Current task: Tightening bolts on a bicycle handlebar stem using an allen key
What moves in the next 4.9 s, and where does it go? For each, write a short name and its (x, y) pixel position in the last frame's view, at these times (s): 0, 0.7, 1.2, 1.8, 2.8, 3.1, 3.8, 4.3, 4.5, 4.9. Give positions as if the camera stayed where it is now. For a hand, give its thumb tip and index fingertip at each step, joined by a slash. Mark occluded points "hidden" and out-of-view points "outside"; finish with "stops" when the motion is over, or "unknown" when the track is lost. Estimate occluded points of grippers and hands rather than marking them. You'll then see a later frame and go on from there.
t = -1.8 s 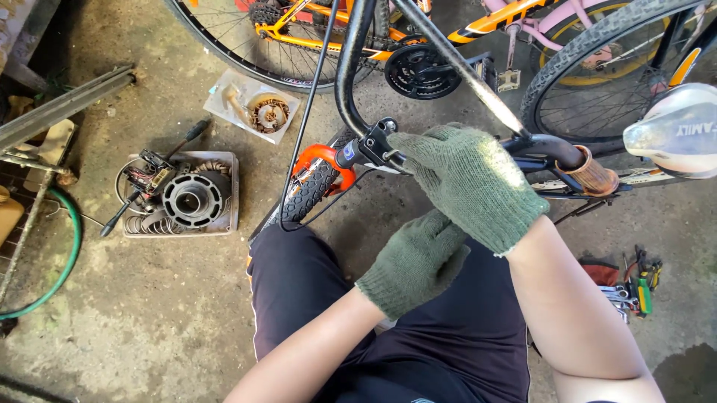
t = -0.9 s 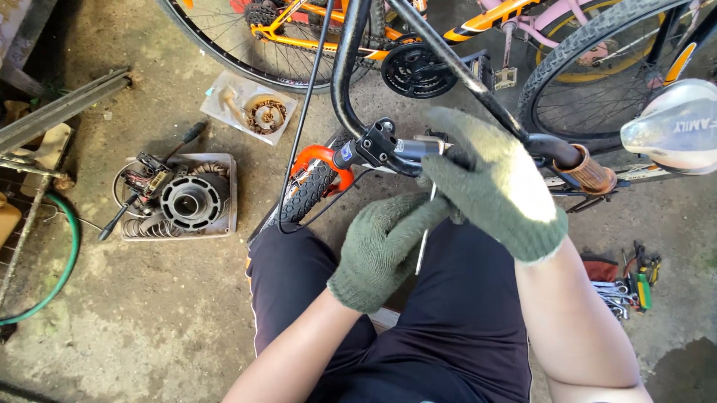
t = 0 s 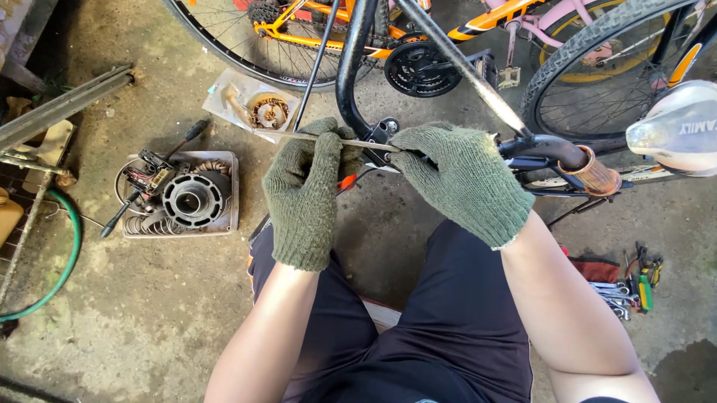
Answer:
long silver allen key: (334, 141) (328, 130) (385, 213) (353, 193) (425, 208) (432, 216) (337, 132) (324, 167) (341, 196) (420, 215)
left hand: (329, 143)/(333, 125) (332, 133)/(336, 122) (380, 212)/(399, 206) (377, 192)/(363, 173) (439, 251)/(463, 230) (446, 263)/(471, 240) (331, 132)/(315, 91) (326, 173)/(321, 157) (350, 207)/(345, 187) (434, 273)/(448, 249)
right hand: (403, 159)/(400, 141) (398, 158)/(400, 139) (407, 156)/(389, 142) (394, 175)/(391, 134) (418, 168)/(399, 145) (423, 168)/(410, 144) (408, 164)/(399, 143) (408, 166)/(394, 143) (409, 167)/(392, 144) (417, 169)/(395, 143)

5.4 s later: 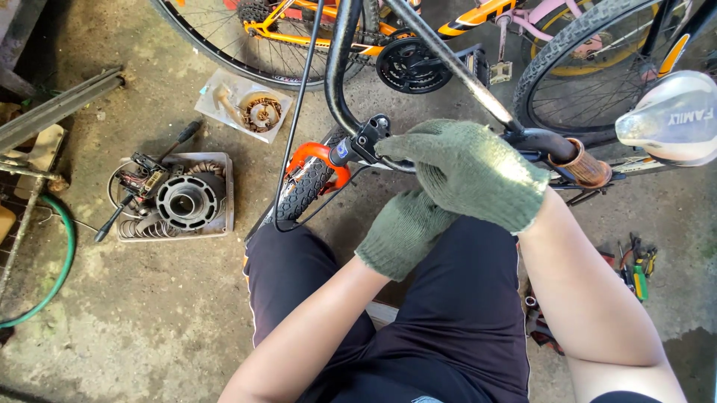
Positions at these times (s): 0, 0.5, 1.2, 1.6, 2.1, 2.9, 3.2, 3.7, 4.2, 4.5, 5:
long silver allen key: (387, 160) (361, 152) (315, 138) (316, 130) (320, 154) (401, 212) (422, 198) (392, 150) (399, 193) (323, 142) (320, 130)
left hand: (439, 218)/(459, 200) (467, 227)/(487, 207) (315, 141)/(306, 111) (318, 130)/(306, 91) (331, 161)/(323, 138) (399, 251)/(415, 228) (431, 235)/(448, 216) (439, 212)/(451, 200) (427, 211)/(438, 167) (330, 144)/(302, 91) (309, 125)/(311, 89)
right hand: (426, 168)/(383, 148) (423, 140)/(407, 122) (391, 154)/(385, 132) (394, 156)/(386, 136) (393, 152)/(387, 137) (410, 161)/(383, 136) (433, 158)/(399, 134) (403, 161)/(383, 138) (435, 158)/(415, 134) (400, 153)/(391, 130) (397, 154)/(391, 133)

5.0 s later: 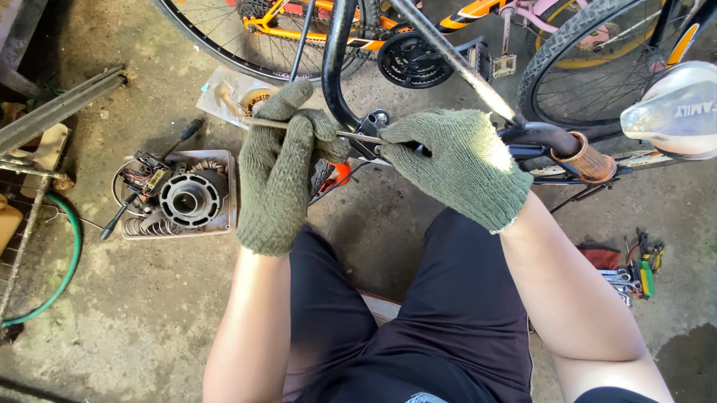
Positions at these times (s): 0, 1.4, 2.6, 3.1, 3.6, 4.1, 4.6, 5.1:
long silver allen key: (315, 130) (362, 211) (323, 187) (302, 185) (292, 181) (290, 173) (284, 176) (282, 177)
left hand: (303, 125)/(305, 88) (370, 222)/(381, 186) (334, 194)/(338, 161) (326, 191)/(324, 158) (307, 189)/(314, 158) (300, 185)/(306, 152) (296, 189)/(297, 155) (292, 189)/(296, 154)
right hand: (393, 153)/(386, 132) (398, 162)/(377, 136) (385, 163)/(383, 140) (387, 154)/(369, 128) (388, 158)/(375, 141) (385, 159)/(373, 145) (382, 160)/(373, 139) (384, 160)/(369, 147)

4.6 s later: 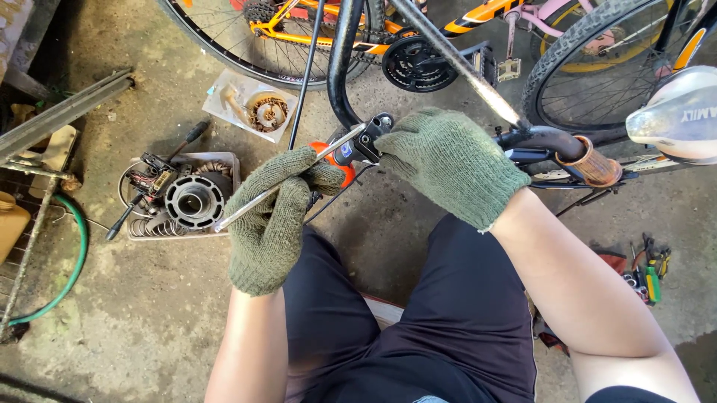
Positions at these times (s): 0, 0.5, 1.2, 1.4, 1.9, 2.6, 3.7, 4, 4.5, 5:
long silver allen key: (291, 177) (289, 178) (293, 179) (295, 177) (292, 169) (308, 214) (321, 166) (326, 162) (313, 166) (311, 166)
left hand: (302, 190)/(304, 156) (299, 190)/(303, 155) (306, 195)/(309, 161) (306, 191)/(311, 160) (298, 176)/(319, 158) (307, 221)/(325, 204) (313, 165)/(328, 158) (317, 163)/(331, 155) (301, 164)/(317, 157) (299, 167)/(312, 159)
right hand: (389, 161)/(380, 140) (391, 161)/(376, 149) (388, 160)/(368, 138) (389, 160)/(371, 143) (382, 156)/(371, 142) (388, 192)/(382, 175) (389, 213)/(383, 207) (387, 217)/(382, 208) (405, 249)/(399, 235) (372, 219)/(368, 200)

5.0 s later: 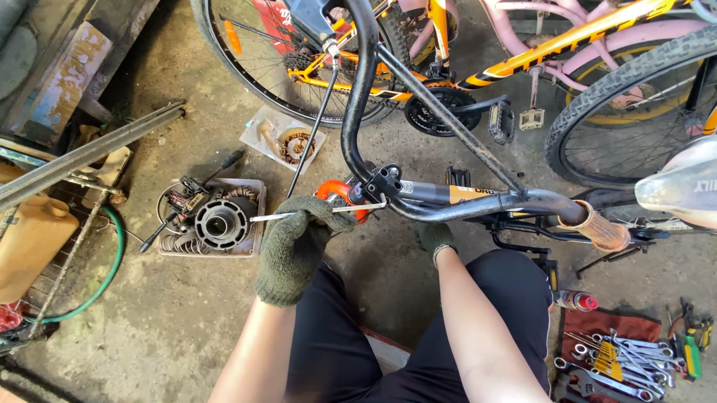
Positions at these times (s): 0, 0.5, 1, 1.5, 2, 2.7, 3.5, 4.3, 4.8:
long silver allen key: (320, 212) (326, 207) (341, 206) (321, 201) (315, 209) (331, 238) (313, 202) (356, 250) (388, 233)
left hand: (309, 212)/(322, 206) (307, 214)/(327, 203) (326, 213)/(354, 197) (320, 198)/(329, 188) (328, 215)/(341, 202) (337, 234)/(348, 207) (333, 209)/(335, 190) (373, 259)/(377, 232) (407, 278)/(433, 250)
right hand: (386, 259)/(383, 240) (392, 260)/(391, 239) (408, 260)/(408, 246) (386, 175)/(372, 159) (387, 195)/(377, 177) (391, 201)/(377, 181) (386, 202)/(380, 181) (401, 204)/(379, 182) (402, 203)/(383, 168)

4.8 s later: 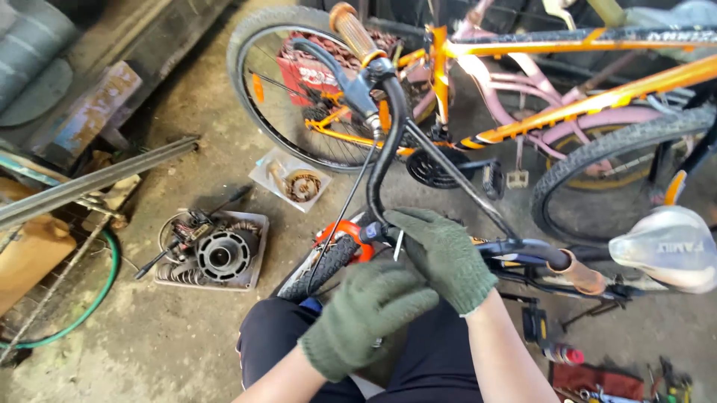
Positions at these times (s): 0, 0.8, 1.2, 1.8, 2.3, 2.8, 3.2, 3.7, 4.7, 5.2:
long silver allen key: (392, 274) (391, 297) (391, 293) (334, 258) (328, 238) (343, 245) (379, 295) (409, 275) (392, 239) (424, 297)
left hand: (408, 317)/(433, 293) (414, 303)/(404, 263) (414, 309)/(432, 283) (358, 255)/(344, 212) (344, 245)/(335, 220) (357, 254)/(355, 232) (377, 328)/(388, 290) (390, 320)/(395, 276) (380, 206)/(376, 191) (379, 244)/(367, 217)
right hand: (405, 248)/(391, 215) (397, 248)/(388, 221) (410, 256)/(389, 233) (393, 240)/(386, 224) (392, 244)/(387, 226) (399, 243)/(392, 224) (404, 249)/(400, 220) (384, 263)/(401, 247) (400, 256)/(407, 228) (426, 245)/(414, 229)

